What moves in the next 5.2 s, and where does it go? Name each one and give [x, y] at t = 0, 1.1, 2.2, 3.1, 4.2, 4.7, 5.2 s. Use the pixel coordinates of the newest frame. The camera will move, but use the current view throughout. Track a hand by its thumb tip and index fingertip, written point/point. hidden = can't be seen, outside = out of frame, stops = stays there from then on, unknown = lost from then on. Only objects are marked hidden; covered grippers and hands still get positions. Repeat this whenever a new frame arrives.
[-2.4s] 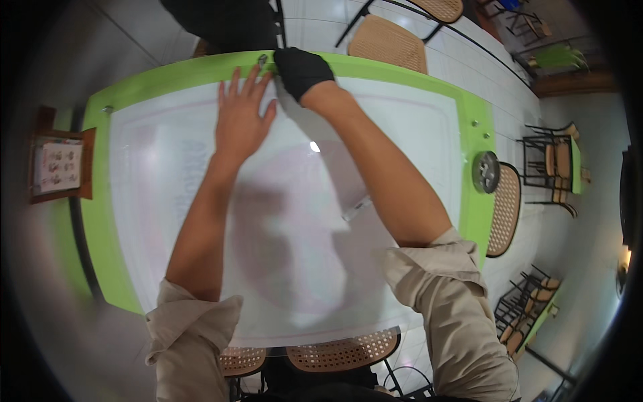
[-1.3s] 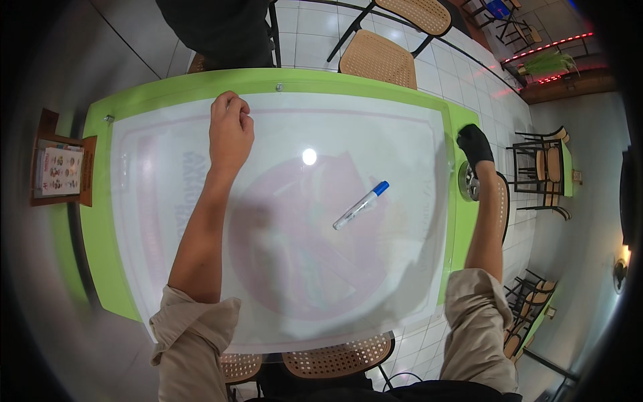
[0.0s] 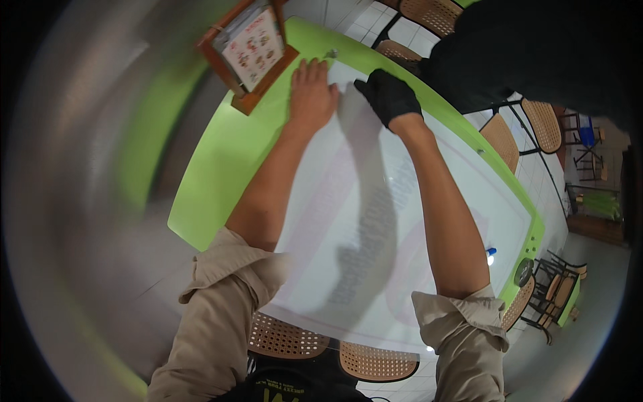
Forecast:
left hand: [332, 87]/[322, 63] [340, 87]/[329, 61] [343, 86]/[331, 61] [341, 87]/[329, 61] [338, 87]/[328, 62] [324, 110]/[323, 87] [286, 301]/[282, 284]
right hand: [359, 86]/[372, 87] [338, 46]/[346, 43] [338, 52]/[343, 44] [335, 51]/[336, 50] [378, 193]/[374, 190] [477, 298]/[478, 294] [528, 243]/[530, 243]

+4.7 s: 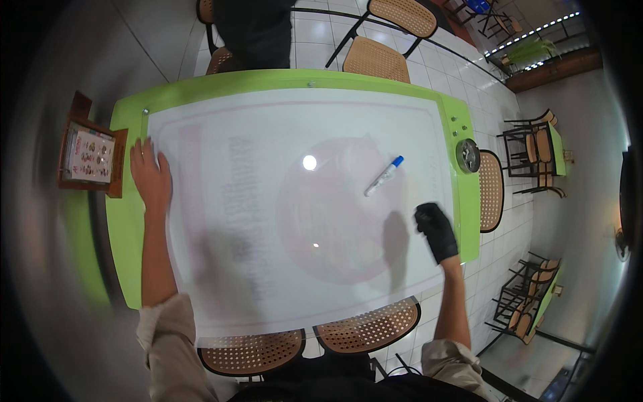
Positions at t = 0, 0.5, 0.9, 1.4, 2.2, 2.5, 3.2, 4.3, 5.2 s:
left hand: [160, 156]/[149, 141] [231, 320]/[217, 307] [246, 327]/[228, 314] [236, 345]/[218, 342] [218, 287]/[201, 277] [218, 286]/[201, 275] unknown
right hand: [417, 216]/[416, 212] [456, 126]/[459, 125] [455, 128]/[457, 125] [421, 151]/[422, 144] [303, 86]/[313, 79] [310, 77]/[320, 82] [310, 83]/[311, 78] [375, 82]/[379, 80] [381, 88]/[383, 80]

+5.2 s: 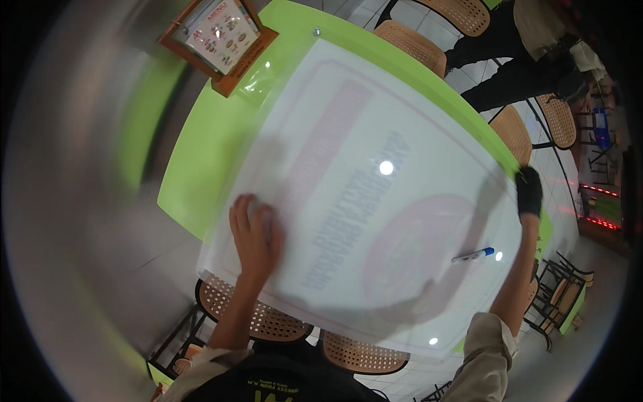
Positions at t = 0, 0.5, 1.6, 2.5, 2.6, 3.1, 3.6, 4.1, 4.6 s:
white marker with blue cap: [473, 255] [473, 255] [473, 255] [473, 255] [473, 255] [473, 255] [473, 255] [473, 255] [461, 251]
left hand: [270, 224]/[266, 204] [290, 86]/[282, 72] [288, 86]/[285, 73] [279, 88]/[279, 74] [274, 87]/[274, 73] [249, 203]/[253, 183] [274, 309]/[277, 298] [288, 321]/[289, 310] [283, 326]/[283, 316]
right hand: [518, 178]/[523, 171] [334, 25]/[338, 22] [324, 22]/[321, 31] [442, 144]/[436, 139] [465, 198]/[460, 194] [534, 262]/[535, 262] [529, 237]/[532, 237] [536, 249]/[537, 246] [460, 248]/[460, 243]

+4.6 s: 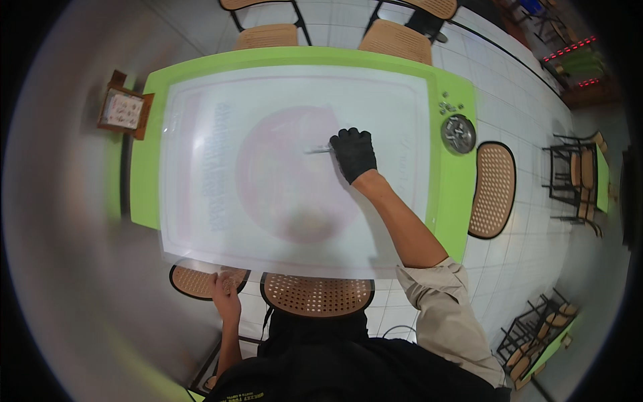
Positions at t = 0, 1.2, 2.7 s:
no-outside-food poster with clear acrylic cover: [296, 166] [296, 166] [279, 169]
white marker with blue cap: [330, 149] [449, 201] [449, 201]
left hand: [231, 287]/[227, 277] [241, 295]/[240, 286] [239, 278]/[233, 271]
right hand: [344, 151]/[341, 146] [428, 259]/[438, 254] [430, 271]/[426, 278]

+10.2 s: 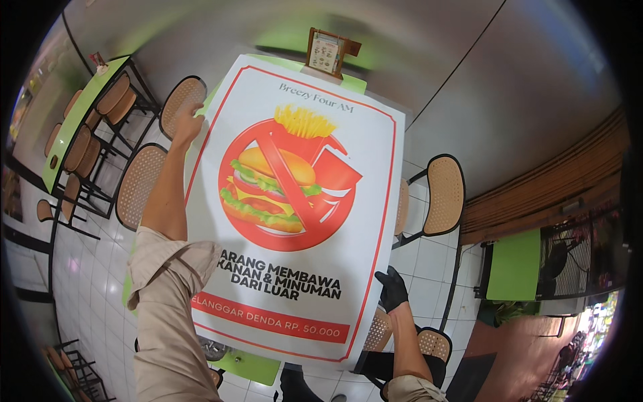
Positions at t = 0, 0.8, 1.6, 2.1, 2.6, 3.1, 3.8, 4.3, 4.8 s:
no-outside-food poster with clear acrylic cover: [286, 201] [286, 221] [277, 228] stops
left hand: [201, 116]/[201, 104] [196, 233]/[194, 215] outside outside outside unknown
right hand: [378, 273]/[379, 265] [379, 260]/[379, 256] outside unknown

